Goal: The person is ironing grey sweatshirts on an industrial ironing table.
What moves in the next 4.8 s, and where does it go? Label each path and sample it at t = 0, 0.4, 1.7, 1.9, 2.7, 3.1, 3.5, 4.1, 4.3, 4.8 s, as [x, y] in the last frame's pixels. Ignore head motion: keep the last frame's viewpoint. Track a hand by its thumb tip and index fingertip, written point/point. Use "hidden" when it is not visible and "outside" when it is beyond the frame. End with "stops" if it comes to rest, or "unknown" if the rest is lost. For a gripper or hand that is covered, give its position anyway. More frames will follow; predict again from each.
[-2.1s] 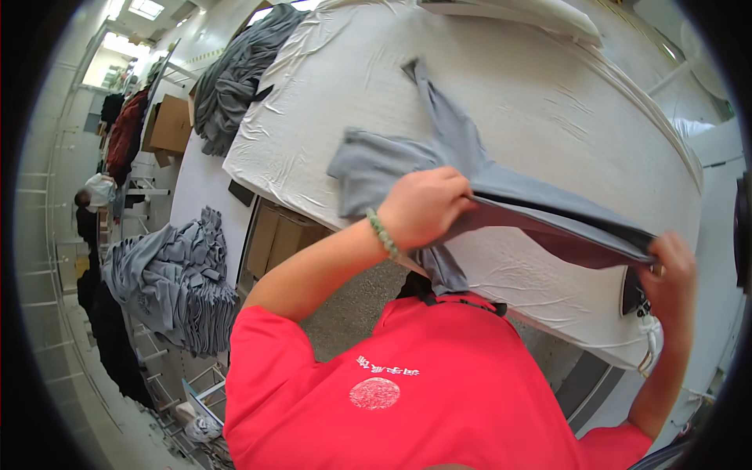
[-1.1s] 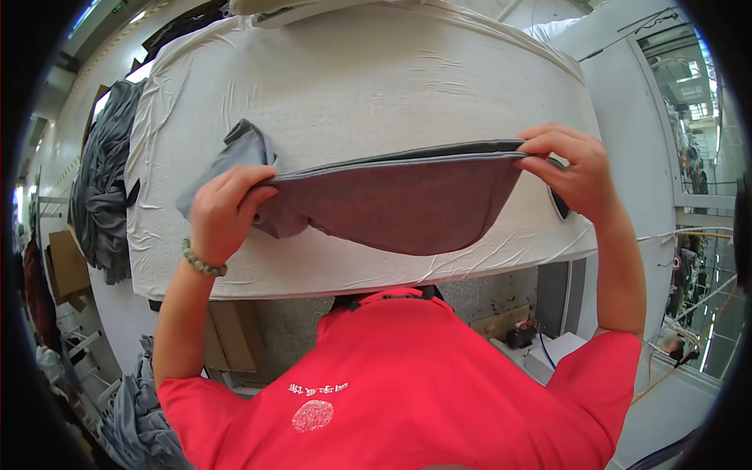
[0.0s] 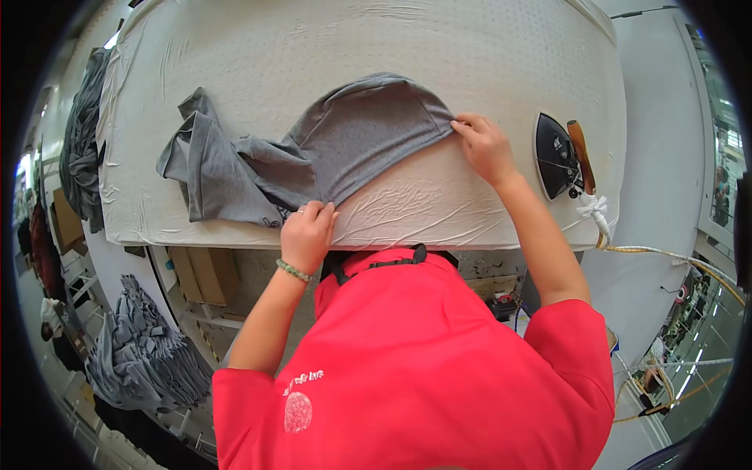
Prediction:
grey hooded sweatshirt: [300, 153] [287, 155] [302, 159] [298, 160] [298, 160] [256, 169] [256, 165] [264, 162] [291, 159] [248, 165]
black steam iron with wooden handle: [560, 156] [560, 156] [557, 155] [537, 179] [390, 175] [403, 175] [402, 121] [475, 157] [507, 171] [499, 160]
left hand: [333, 211]/[334, 201] [395, 144]/[403, 122] [445, 168]/[453, 129] [426, 186]/[432, 147] [350, 235]/[346, 209] [301, 128]/[290, 120] [302, 120]/[295, 123] [316, 124]/[311, 117] [415, 157]/[420, 140] [235, 195]/[243, 180]
right hand: [458, 133]/[458, 121] [409, 91]/[420, 78] [567, 156]/[586, 142] [547, 173]/[559, 164] [395, 181]/[403, 165] [401, 169]/[413, 155] [396, 115]/[411, 107] [475, 142]/[489, 141] [513, 158]/[523, 159] [500, 154]/[509, 159]

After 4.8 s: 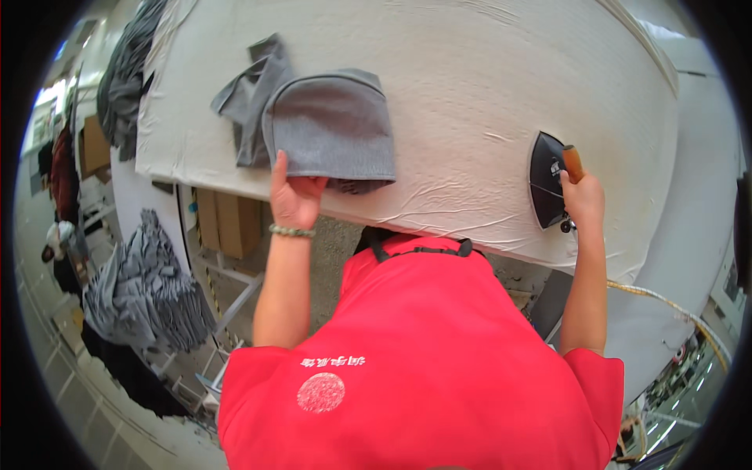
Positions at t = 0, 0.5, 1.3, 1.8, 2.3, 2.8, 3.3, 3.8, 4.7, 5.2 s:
grey hooded sweatshirt: [308, 123] [287, 130] outside [411, 142] [408, 76] [367, 70] [353, 75] [373, 82] [351, 106] [341, 102]
black steam iron with wooden handle: [552, 177] [332, 119] [598, 179] stops
left hand: [295, 148]/[304, 136] [282, 181]/[297, 170] unknown
right hand: [558, 172]/[565, 179] [347, 109]/[357, 105] [593, 148]/[618, 125] [580, 144]/[594, 140] [565, 122]/[575, 121] [538, 179]/[547, 175] [529, 150]/[530, 152] [580, 204]/[573, 193] [525, 190]/[521, 168] [533, 206]/[529, 172]

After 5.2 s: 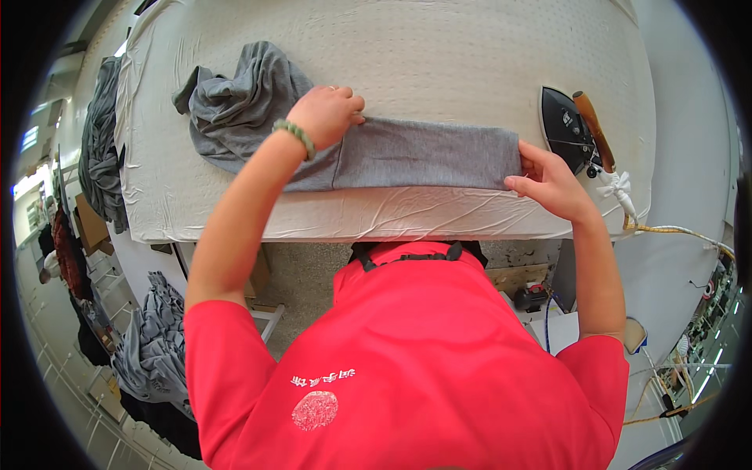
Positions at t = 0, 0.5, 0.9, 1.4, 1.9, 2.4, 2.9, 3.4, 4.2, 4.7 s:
grey hooded sweatshirt: [294, 129] [284, 124] [308, 133] [310, 129] [311, 130] [309, 134] [319, 133] [312, 133] [300, 130] [302, 130]
black steam iron with wooden handle: [572, 130] [572, 130] [572, 130] [572, 130] [572, 130] [572, 130] [568, 131] [530, 148] [467, 130] [418, 124]
left hand: [354, 109]/[358, 105] [354, 114]/[354, 105] [397, 149]/[399, 125] [375, 159]/[373, 137] [452, 150]/[458, 129] [474, 155]/[485, 131] [490, 160]/[491, 126] [489, 159]/[491, 123] [366, 117]/[360, 110] [355, 111]/[351, 102]
right hand: [509, 181]/[497, 146] [502, 163]/[492, 140] [502, 160]/[491, 142] [495, 154]/[489, 142] [494, 154]/[486, 137] [494, 158]/[492, 138] [581, 125]/[587, 112] [547, 149]/[545, 124] [474, 125]/[478, 109] [429, 123]/[428, 104]

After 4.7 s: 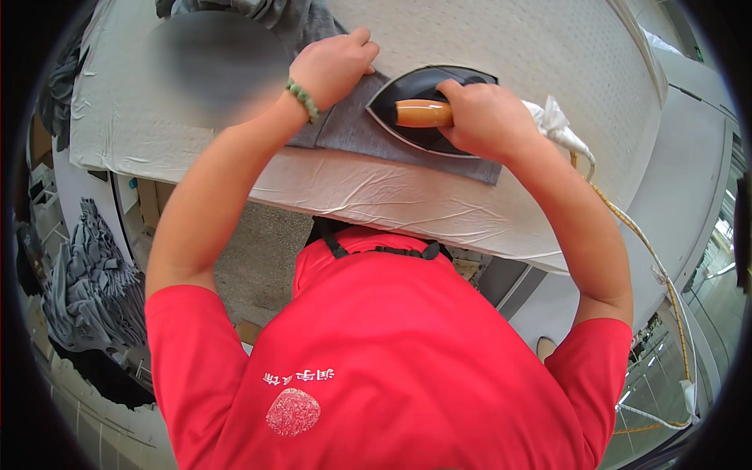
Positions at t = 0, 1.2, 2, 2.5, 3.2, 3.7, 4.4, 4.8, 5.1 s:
grey hooded sweatshirt: [288, 70] [295, 81] [282, 72] [339, 37] [394, 137] [133, 113] [308, 82] [286, 79] [257, 71]
black steam iron with wooden handle: [430, 112] [418, 109] [471, 133] [575, 173] [584, 182] stops
left hand: [364, 70]/[363, 60] [319, 128]/[323, 138] [253, 134]/[254, 127] [316, 4]/outside [280, 206]/[280, 188] unknown
right hand: [446, 117]/[451, 97] [431, 107]/[442, 77] [487, 134]/[497, 120] [592, 158]/[607, 152] [513, 30]/[520, 17] [565, 187]/[582, 166] [519, 177]/[509, 184] [470, 121]/[481, 116] [426, 117]/[443, 74]

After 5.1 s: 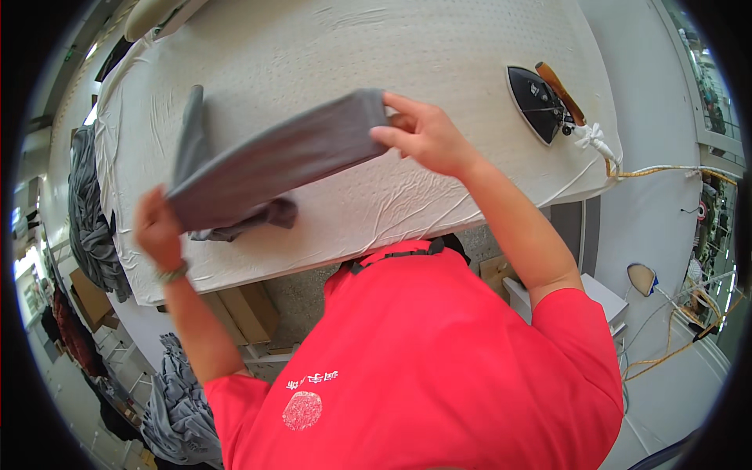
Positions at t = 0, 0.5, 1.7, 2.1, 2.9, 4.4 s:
grey hooded sweatshirt: [259, 170] [314, 150] [311, 161] [313, 161] [318, 154] [300, 163]
left hand: [157, 194]/[160, 190] [307, 92]/[291, 104] [332, 102]/[329, 96] [332, 120]/[328, 121] [327, 105]/[328, 101] [259, 92]/[246, 88]
right hand: [376, 138]/[373, 104] [494, 156]/[501, 128] [473, 145]/[483, 132] [472, 144]/[482, 133] [477, 140]/[485, 126] [350, 139]/[342, 110]

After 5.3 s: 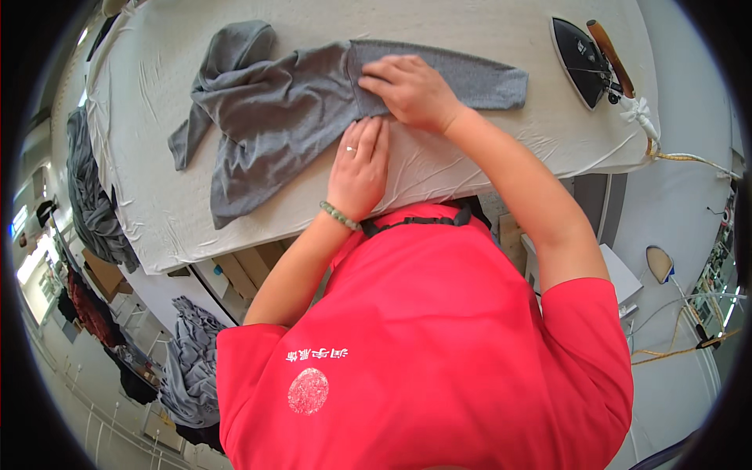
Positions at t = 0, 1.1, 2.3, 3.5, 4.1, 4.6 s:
grey hooded sweatshirt: [305, 103] [316, 101] [327, 94] [328, 98] [321, 102] [301, 106]
black steam iron with wooden handle: [587, 62] [587, 62] [587, 62] [570, 76] [518, 116] [404, 116]
left hand: [383, 153]/[388, 128] [392, 142]/[396, 111] [462, 126]/[467, 105] [509, 134]/[518, 112] [450, 119]/[450, 107] [338, 153]/[333, 141]
right hand: [378, 97]/[360, 75] [428, 132]/[419, 114] [511, 93]/[508, 88] [574, 64]/[579, 58] [526, 112]/[534, 96] [413, 125]/[429, 101]

